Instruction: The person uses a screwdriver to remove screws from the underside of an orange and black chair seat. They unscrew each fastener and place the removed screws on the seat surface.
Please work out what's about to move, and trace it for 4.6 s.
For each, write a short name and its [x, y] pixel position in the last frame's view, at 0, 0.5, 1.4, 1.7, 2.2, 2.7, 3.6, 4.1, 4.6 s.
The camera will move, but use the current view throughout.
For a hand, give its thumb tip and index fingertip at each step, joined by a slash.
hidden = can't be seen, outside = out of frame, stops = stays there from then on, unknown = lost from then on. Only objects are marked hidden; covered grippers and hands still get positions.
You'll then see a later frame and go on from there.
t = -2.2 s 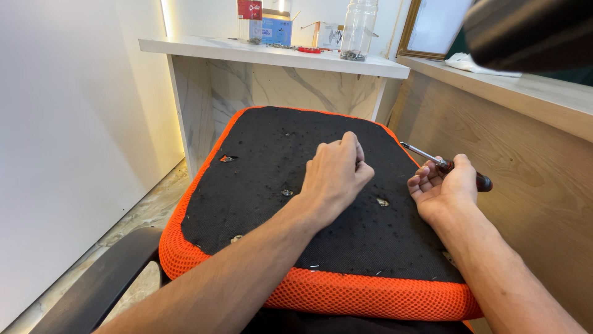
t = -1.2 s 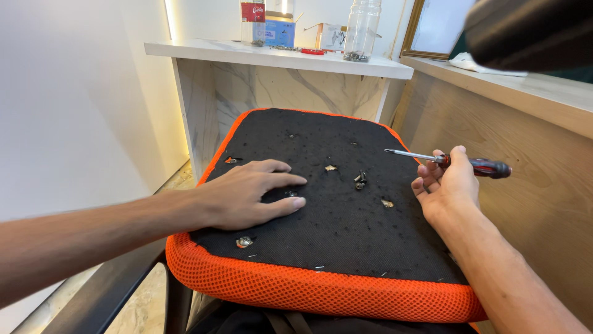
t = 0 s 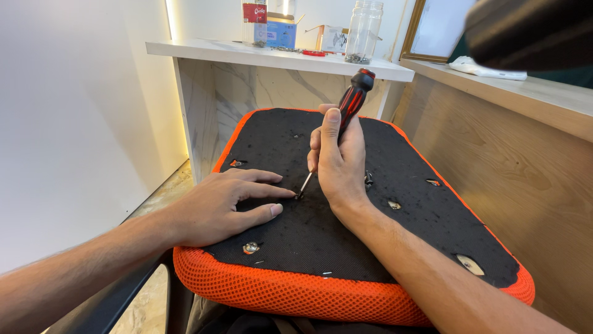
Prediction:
red and black screwdriver: [337, 131] [333, 130] [308, 123] [318, 128] [330, 131] [330, 127] [329, 127] [323, 128] [324, 127]
left hand: [276, 211]/[292, 196] [278, 210]/[291, 196] [313, 177]/[316, 178] [301, 196]/[312, 180] [290, 197]/[309, 181] [292, 197]/[306, 185] [282, 163]/[304, 181] [284, 161]/[305, 183] [283, 174]/[301, 177]
right hand: [334, 110]/[319, 111] [343, 116]/[317, 117] [313, 102]/[296, 106] [333, 107]/[305, 111] [344, 109]/[322, 113] [338, 110]/[321, 111] [335, 112]/[320, 111] [328, 114]/[314, 111] [326, 115]/[313, 112]

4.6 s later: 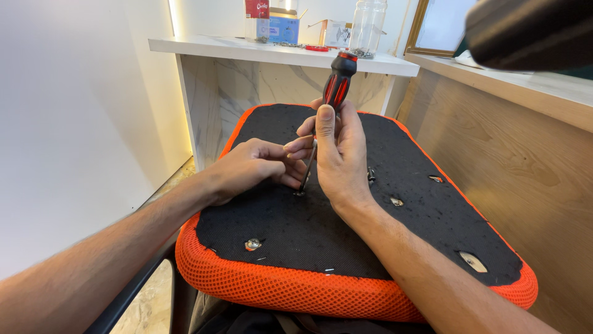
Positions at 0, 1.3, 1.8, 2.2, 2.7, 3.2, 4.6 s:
red and black screwdriver: [324, 122] [312, 122] [309, 123] [315, 123] [306, 123] [313, 124] [320, 125]
left hand: [284, 169]/[303, 172] [303, 194]/[297, 190] [302, 191]/[295, 189] [302, 193]/[297, 188] [301, 193]/[296, 189] [303, 194]/[295, 188] [294, 209]/[283, 169]
right hand: [326, 109]/[313, 107] [335, 96]/[296, 106] [331, 96]/[289, 104] [338, 99]/[297, 105] [329, 99]/[290, 105] [340, 97]/[295, 105] [343, 100]/[306, 102]

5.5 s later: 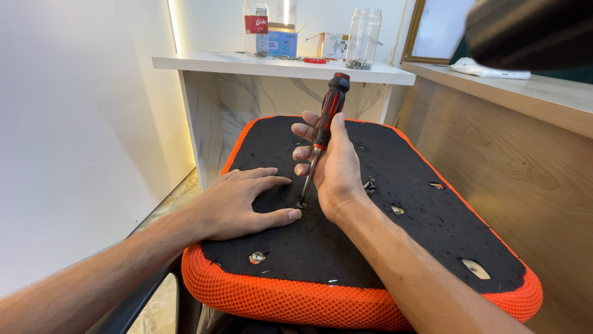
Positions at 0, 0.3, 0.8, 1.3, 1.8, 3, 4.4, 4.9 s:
red and black screwdriver: [322, 138] [331, 138] [313, 134] [318, 136] [319, 135] [310, 135] stops
right hand: [343, 112]/[305, 116] [320, 114]/[312, 122] [317, 113]/[305, 121] [311, 118]/[303, 127] [320, 118]/[303, 126] [322, 116]/[300, 120] [318, 115]/[292, 123] [315, 117]/[290, 123]

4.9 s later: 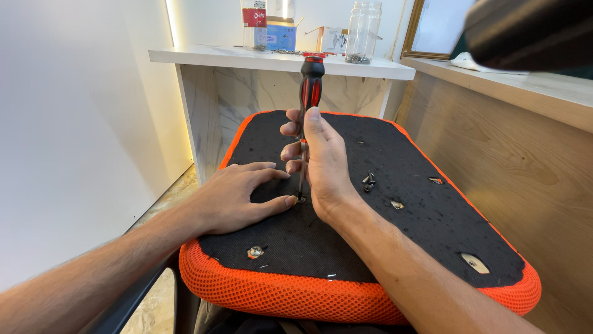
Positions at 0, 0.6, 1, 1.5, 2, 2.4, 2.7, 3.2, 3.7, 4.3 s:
red and black screwdriver: [307, 129] [310, 127] [318, 129] [313, 129] [312, 128] [316, 129] [318, 125] [319, 129] [334, 133] [319, 126]
right hand: [315, 108]/[289, 116] [312, 105]/[302, 117] [330, 105]/[307, 113] [329, 105]/[303, 111] [331, 102]/[301, 108] [335, 105]/[303, 109] [310, 105]/[304, 112] [336, 101]/[301, 102] [344, 115]/[331, 113] [328, 106]/[308, 114]

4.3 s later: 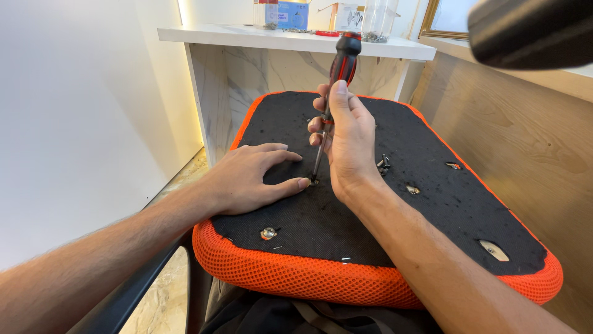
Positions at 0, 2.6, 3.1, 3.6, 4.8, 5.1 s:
right hand: [343, 85]/[320, 94] [327, 84]/[316, 91] [323, 80]/[316, 92] [324, 85]/[325, 94] [359, 80]/[323, 88] [330, 89]/[318, 95]

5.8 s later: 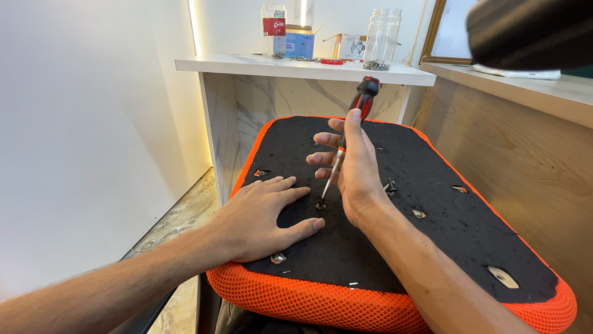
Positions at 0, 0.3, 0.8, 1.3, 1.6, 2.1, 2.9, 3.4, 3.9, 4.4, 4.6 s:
red and black screwdriver: [346, 139] [333, 136] [340, 137] [340, 137] [345, 140] [354, 143] [345, 141] [351, 144] [338, 140] [347, 145] [345, 141]
right hand: [355, 115]/[332, 126] [335, 117]/[326, 124] [335, 117]/[329, 125] [352, 113]/[333, 122] [371, 115]/[335, 119] [377, 113]/[345, 117] [356, 122]/[338, 122] [375, 119]/[348, 117] [365, 99]/[335, 102] [378, 108]/[343, 111] [367, 106]/[346, 113]

